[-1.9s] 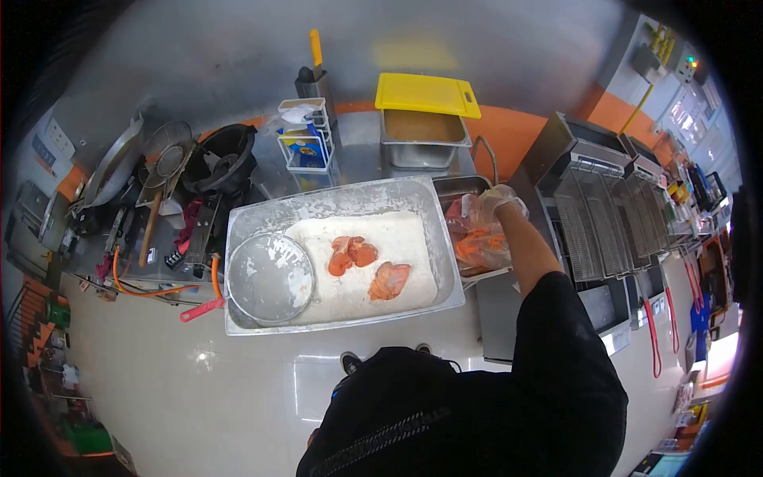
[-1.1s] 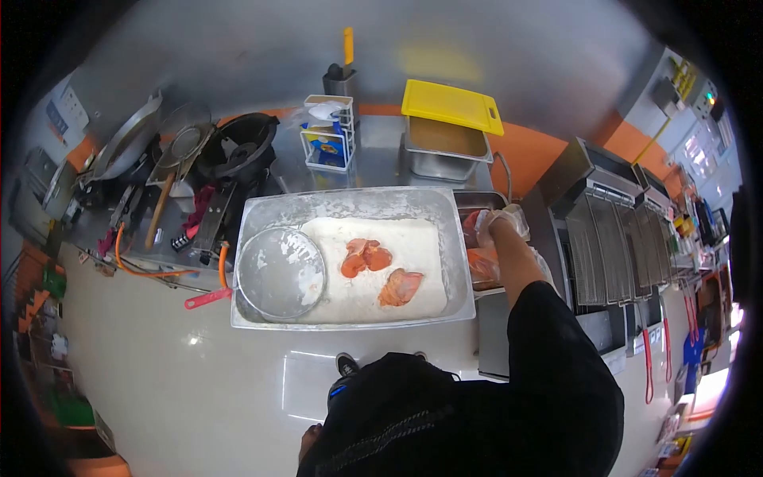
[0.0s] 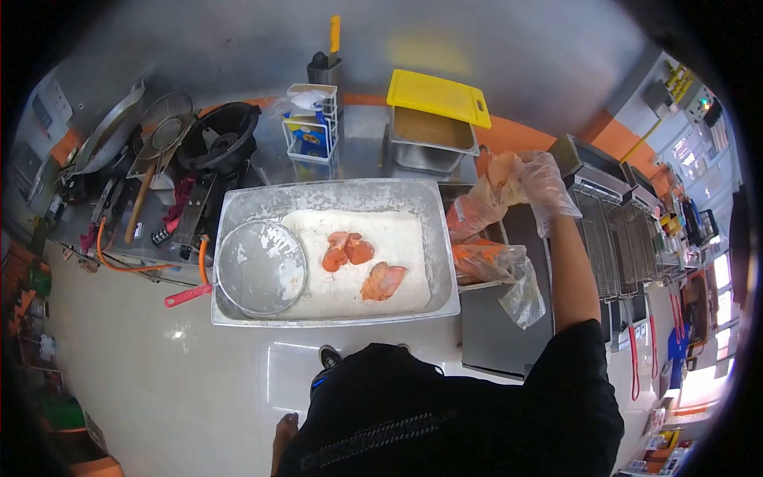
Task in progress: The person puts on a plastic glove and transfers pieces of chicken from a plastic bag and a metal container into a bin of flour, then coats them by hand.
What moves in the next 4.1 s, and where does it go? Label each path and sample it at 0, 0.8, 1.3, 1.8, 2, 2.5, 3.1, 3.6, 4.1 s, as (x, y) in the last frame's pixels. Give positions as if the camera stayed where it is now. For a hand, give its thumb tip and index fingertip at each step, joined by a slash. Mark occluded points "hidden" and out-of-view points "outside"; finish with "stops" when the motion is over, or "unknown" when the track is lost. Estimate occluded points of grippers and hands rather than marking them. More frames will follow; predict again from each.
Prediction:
large raw chicken thigh: (505, 174) (385, 236) (382, 202) (414, 293) (368, 208) (382, 235) (378, 241) (387, 244) (386, 243)
right hand: (514, 164)/(513, 166) (396, 227)/(387, 227) (391, 229)/(394, 187) (406, 306)/(367, 233) (381, 234)/(380, 207) (388, 247)/(383, 234) (384, 239)/(386, 231) (399, 241)/(404, 235) (405, 245)/(405, 239)

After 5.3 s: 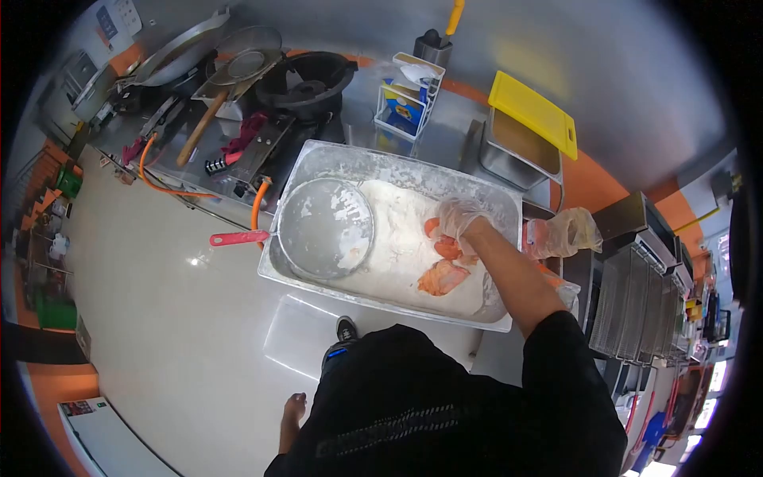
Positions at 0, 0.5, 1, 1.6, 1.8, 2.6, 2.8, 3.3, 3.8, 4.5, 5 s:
raw chicken piece with skin: (442, 278) (442, 278) (442, 278) (442, 278) (442, 278) (442, 278) (442, 278) (442, 278) (454, 278) (439, 251) (420, 243)
small raw chicken piece: (435, 225) (447, 219) (447, 219) (447, 219) (447, 219) (426, 219) (424, 212) (418, 215) stops
right hand: (432, 232)/(437, 223) (394, 258)/(386, 229) (428, 238)/(438, 201) (400, 267)/(392, 248) (416, 269)/(409, 255) (422, 223)/(423, 200) (424, 218)/(424, 193) (424, 290)/(400, 261) (443, 259)/(447, 255) (435, 254)/(427, 234) (365, 287)/(373, 265)

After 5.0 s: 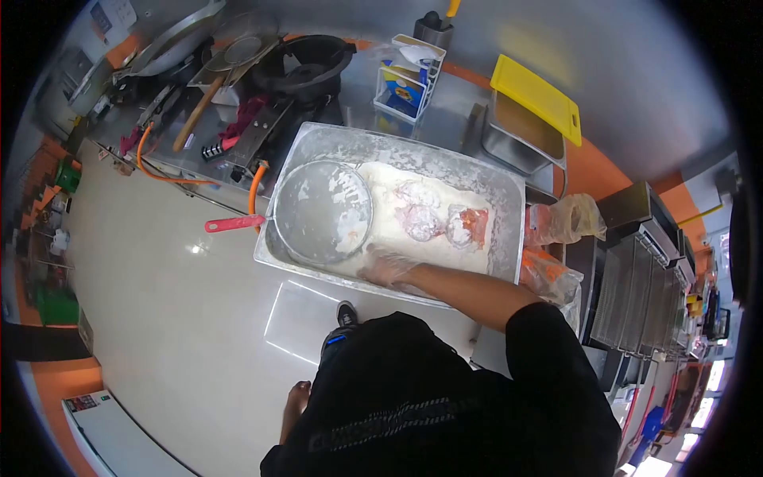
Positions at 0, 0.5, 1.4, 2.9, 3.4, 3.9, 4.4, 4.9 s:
raw chicken piece with skin: (421, 222) (421, 222) (421, 222) (443, 239) (425, 213) (392, 204) stops
small raw chicken piece: (458, 229) (458, 229) (458, 229) (458, 229) (458, 229) (458, 229) (458, 229) (462, 209)
right hand: (363, 271)/(372, 248) (418, 224)/(433, 209) (390, 214)/(387, 188) (429, 241)/(442, 222) (425, 221)/(419, 199) (406, 281)/(421, 257) (390, 254)/(388, 233) (450, 217)/(454, 193)

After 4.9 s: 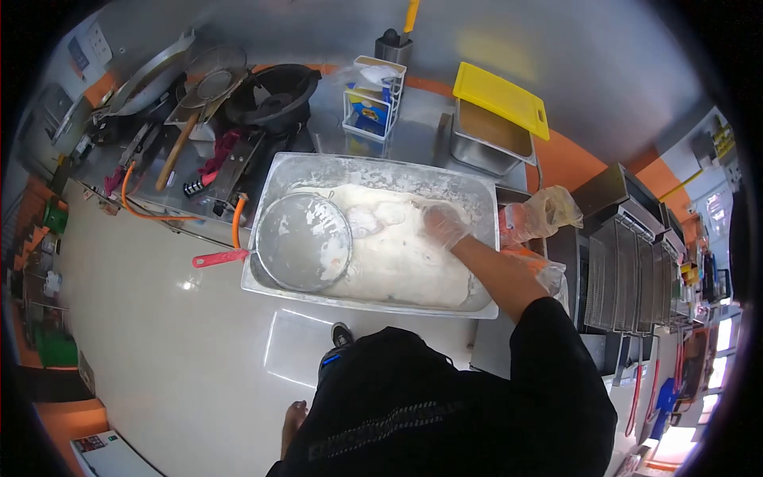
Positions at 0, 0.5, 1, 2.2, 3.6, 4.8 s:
small raw chicken piece: (432, 219) (420, 224) (420, 224) (420, 224) (395, 246) (390, 262)
right hand: (425, 228)/(427, 205) (436, 249)/(441, 224) (440, 242)/(443, 221) (427, 214)/(435, 198) (410, 241)/(410, 224) (399, 241)/(392, 227)

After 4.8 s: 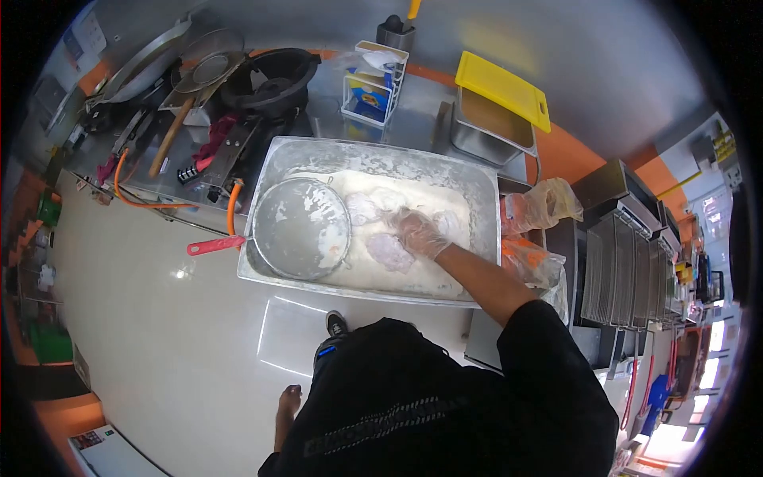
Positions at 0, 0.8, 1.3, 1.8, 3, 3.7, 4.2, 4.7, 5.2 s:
large raw chicken thigh: (447, 225) (447, 225) (439, 230) (430, 239) (420, 232) (424, 232) (434, 224) (425, 227) (417, 240)
small raw chicken piece: (390, 250) (380, 243) (385, 230) stops
right hand: (398, 229)/(392, 215) (391, 250)/(390, 228) (429, 230)/(431, 217) (447, 215)/(450, 201) (418, 239)/(420, 224) (424, 240)/(427, 222) (449, 222)/(450, 210) (421, 216)/(430, 211) (417, 238)/(417, 231)

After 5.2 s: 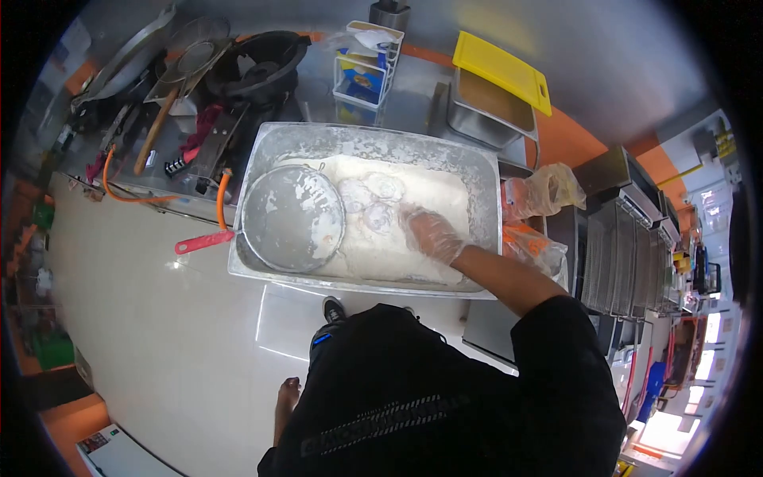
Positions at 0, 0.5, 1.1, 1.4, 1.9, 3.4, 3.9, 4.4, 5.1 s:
large raw chicken thigh: (414, 228) (430, 226) (430, 226) (430, 226) (441, 213) hidden (414, 223) (409, 225) (419, 223)
small raw chicken piece: (379, 217) (379, 217) (379, 217) (379, 217) (379, 217) (372, 242) hidden hidden hidden
left hand: (297, 376)/(297, 376) (295, 372)/(295, 373) (297, 377)/(298, 377) (302, 377)/(301, 377) (298, 368)/(298, 368) (297, 370)/(297, 371) (297, 373)/(296, 373) (296, 367)/(295, 368) (278, 361)/(279, 363)
right hand: (414, 225)/(414, 218) (454, 228)/(445, 218) (336, 273)/(351, 268) (368, 262)/(374, 242) (434, 218)/(446, 209) (376, 253)/(369, 233) (421, 230)/(423, 212) (413, 242)/(405, 216) (428, 226)/(425, 207)

